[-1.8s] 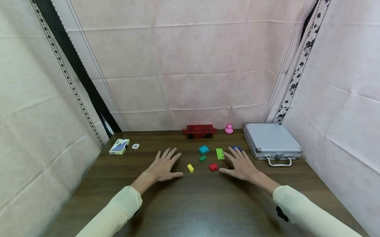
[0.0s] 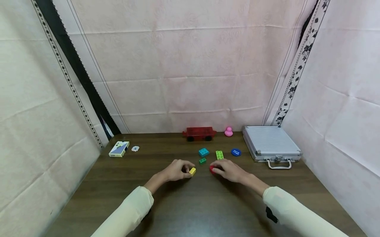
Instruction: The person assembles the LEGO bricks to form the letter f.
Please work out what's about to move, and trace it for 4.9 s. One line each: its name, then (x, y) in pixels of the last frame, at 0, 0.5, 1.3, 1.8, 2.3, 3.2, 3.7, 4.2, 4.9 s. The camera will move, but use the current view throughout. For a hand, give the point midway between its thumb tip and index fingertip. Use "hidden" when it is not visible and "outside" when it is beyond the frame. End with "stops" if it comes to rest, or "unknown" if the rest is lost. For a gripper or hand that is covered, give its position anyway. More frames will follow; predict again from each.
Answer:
small red LEGO brick: (211, 169) (210, 170) (195, 169) stops
right hand: (210, 168) (208, 170) (193, 170) (192, 169) (191, 170) (206, 159) (214, 155) stops

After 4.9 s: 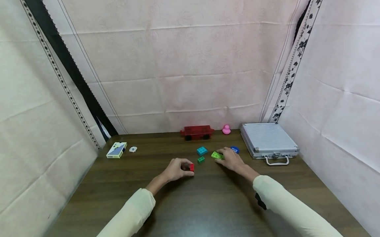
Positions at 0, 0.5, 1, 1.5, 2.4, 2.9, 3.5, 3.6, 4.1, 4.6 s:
long lime green LEGO brick: (217, 155) (215, 156) (204, 159) (196, 165) (193, 166) stops
right hand: (215, 155) (213, 157) (201, 160) (192, 166) (189, 166) (191, 166) (202, 159) (202, 159) (203, 160) (204, 161)

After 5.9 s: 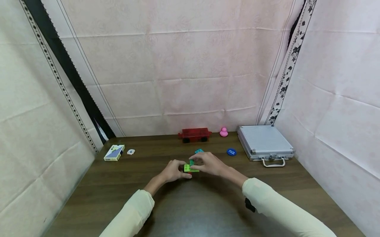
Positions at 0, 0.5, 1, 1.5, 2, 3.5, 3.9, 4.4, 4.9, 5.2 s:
turquoise LEGO brick: (199, 151) (199, 151) (199, 151) (199, 151) hidden (205, 159) (205, 162) (204, 157) (198, 156) (193, 159)
right hand: (189, 164) (188, 166) (187, 165) (187, 166) (189, 159) (200, 160) (201, 163) (200, 158) (194, 157) (189, 161)

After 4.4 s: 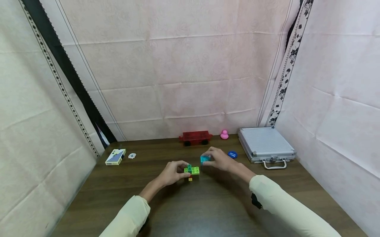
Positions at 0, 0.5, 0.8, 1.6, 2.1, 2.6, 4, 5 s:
turquoise LEGO brick: (205, 159) (198, 159) (194, 162) stops
right hand: (201, 161) (195, 160) (190, 163) (188, 165) (188, 166) (188, 166) (189, 161) (193, 163)

